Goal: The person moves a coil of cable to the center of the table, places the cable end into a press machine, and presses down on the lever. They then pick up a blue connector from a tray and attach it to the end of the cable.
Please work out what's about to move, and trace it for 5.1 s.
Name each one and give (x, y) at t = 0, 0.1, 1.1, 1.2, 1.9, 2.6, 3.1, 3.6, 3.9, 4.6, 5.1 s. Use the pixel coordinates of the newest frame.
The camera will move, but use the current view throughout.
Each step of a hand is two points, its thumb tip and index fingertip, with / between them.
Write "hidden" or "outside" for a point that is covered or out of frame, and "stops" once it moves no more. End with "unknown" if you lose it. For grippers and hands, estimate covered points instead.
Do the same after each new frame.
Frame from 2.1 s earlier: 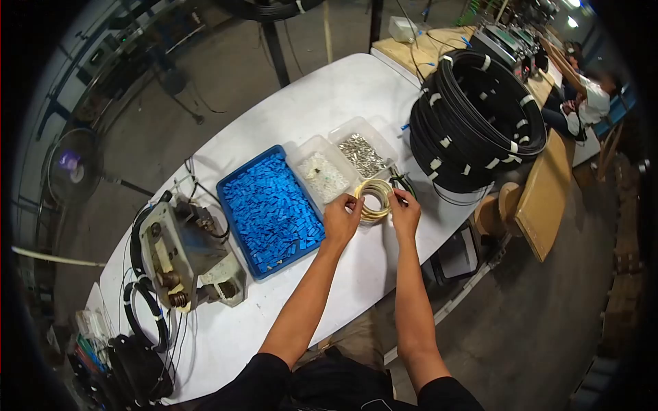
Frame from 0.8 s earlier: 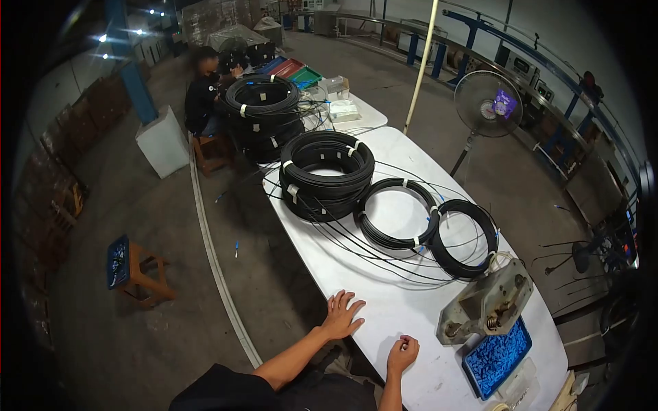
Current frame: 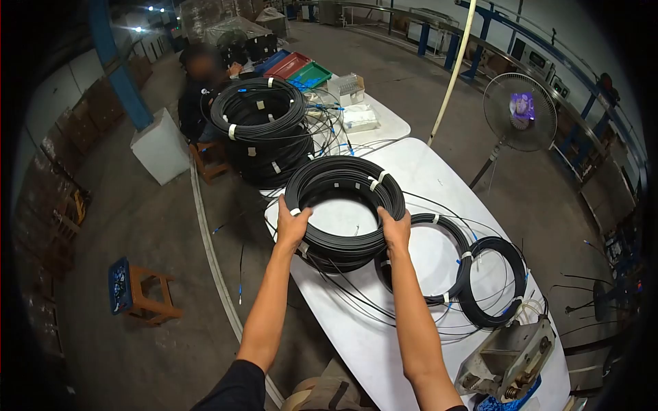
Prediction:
black cable coil with white tape bands and blue connectors: (343, 202) (344, 203) (365, 251) (363, 250) (388, 278) (417, 341) (404, 318) (404, 317) (418, 339) (428, 351) (423, 386)
left hand: (306, 208)/(280, 194) (307, 211)/(285, 193) (324, 280)/(302, 245) (322, 278)/(299, 243) (336, 288)/(330, 268) (394, 340)/(394, 319) (370, 327)/(369, 321) (370, 322)/(372, 313) (385, 333)/(386, 325) (407, 351)/(409, 341) (422, 377)/(423, 358)
right hand: (382, 208)/(401, 210) (381, 212)/(398, 209) (406, 290)/(425, 269) (404, 287)/(423, 267) (447, 325)/(473, 289) (460, 387)/(466, 369) (471, 380)/(476, 375) (518, 363)/(523, 348) (484, 381)/(523, 357) (473, 393)/(498, 379) outside/(487, 399)

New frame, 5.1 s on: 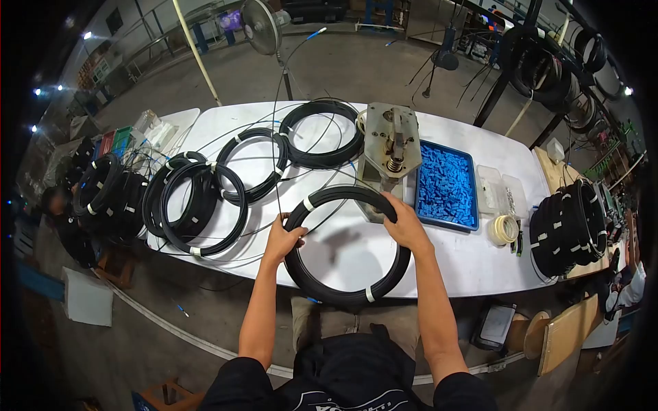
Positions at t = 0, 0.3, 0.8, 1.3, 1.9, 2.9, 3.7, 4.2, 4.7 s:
black cable coil with white tape bands and blue connectors: (347, 246) (345, 269) (347, 272) (348, 272) (347, 272) (351, 249) (354, 231) (359, 215) (361, 220)
left hand: (305, 230)/(294, 219) (305, 251)/(296, 242) (308, 250)/(299, 232) (309, 251)/(302, 231) (312, 249)/(309, 227) (317, 224)/(295, 200) (310, 212)/(293, 188) (320, 196)/(312, 178) (342, 207)/(332, 177)
right hand: (389, 218)/(387, 192) (381, 238)/(377, 214) (378, 241)/(384, 224) (379, 241)/(378, 224) (379, 241)/(376, 221) (384, 217)/(380, 192) (396, 210)/(388, 181) (398, 202)/(388, 170) (400, 209)/(391, 167)

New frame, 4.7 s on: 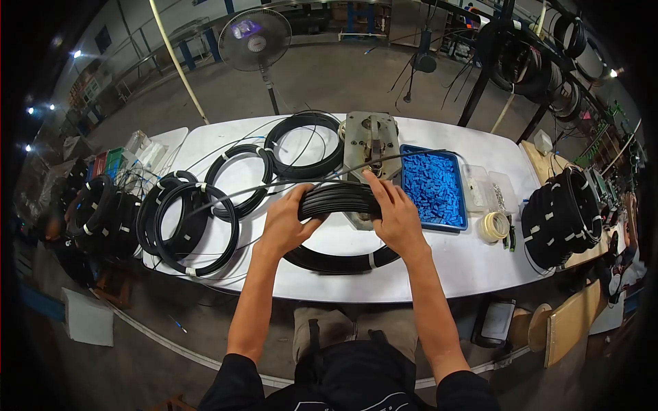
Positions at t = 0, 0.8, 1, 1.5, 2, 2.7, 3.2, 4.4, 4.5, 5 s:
black cable coil with white tape bands and blue connectors: (341, 228) (341, 228) (340, 231) (344, 233) (340, 238) (349, 234) (367, 238) (329, 240) (326, 247) (334, 275)
left hand: (322, 217)/(310, 188) (332, 253)/(319, 219) (342, 220)/(335, 179) (313, 220)/(312, 197) (320, 229)/(326, 203) (316, 232)/(311, 209) (325, 248)/(321, 231) (287, 281)/(282, 274) (297, 291)/(293, 288) (306, 306)/(305, 309)
right hand: (380, 215)/(366, 174) (380, 208)/(375, 178) (377, 211)/(370, 184) (391, 238)/(406, 192) (381, 220)/(382, 199) (382, 218)/(389, 190) (416, 229)/(421, 211) (371, 205)/(369, 181) (347, 202)/(343, 182) (348, 236)/(351, 223)

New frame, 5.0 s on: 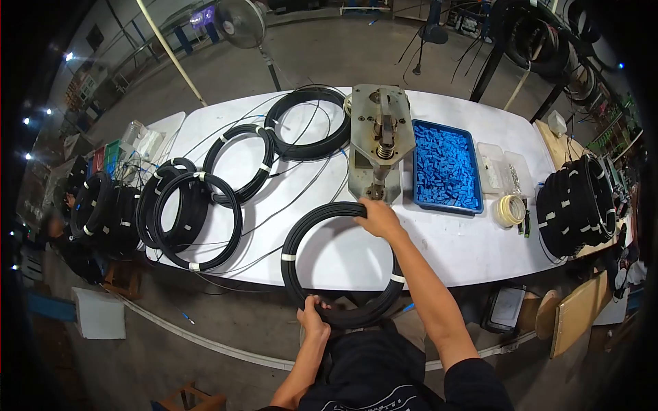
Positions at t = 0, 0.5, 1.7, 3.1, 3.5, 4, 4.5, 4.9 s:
black cable coil with white tape bands and blue connectors: (342, 263) (353, 271) (351, 265) (349, 262) (351, 261) stops
left hand: (314, 296)/(313, 299) (321, 302)/(316, 301) (316, 291)/(316, 293) (304, 316)/(306, 321) (321, 301)/(319, 298) (322, 299)/(319, 299) (342, 291)/(339, 289) (347, 291)/(350, 298)
right hand: (357, 220)/(360, 206) (368, 230)/(373, 213) (382, 230)/(382, 211) (377, 227)/(384, 217) (377, 227)/(384, 217) (409, 222)/(406, 213) (401, 237)/(412, 228) (407, 236)/(414, 233)

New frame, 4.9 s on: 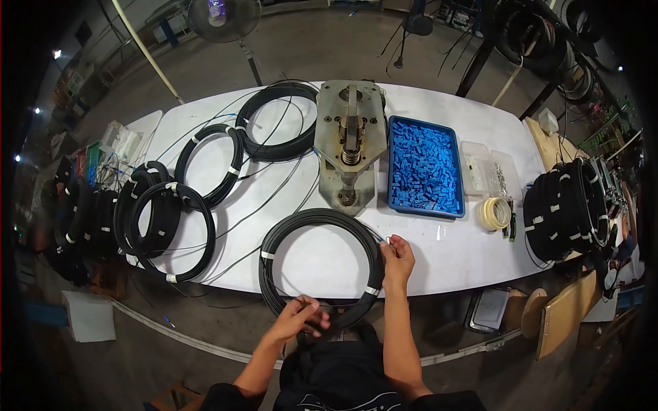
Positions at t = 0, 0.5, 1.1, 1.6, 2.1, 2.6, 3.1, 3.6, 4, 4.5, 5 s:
left hand: (315, 302)/(319, 308) (341, 238)/(341, 218) (345, 228)/(346, 226) (342, 216)/(342, 217) (338, 202)/(333, 201) (337, 198)/(337, 195) stops
right hand: (380, 243)/(388, 239) (348, 233)/(346, 223) (350, 234)/(353, 225) (354, 224)/(357, 221) (367, 210)/(365, 206) (359, 198)/(361, 197) stops

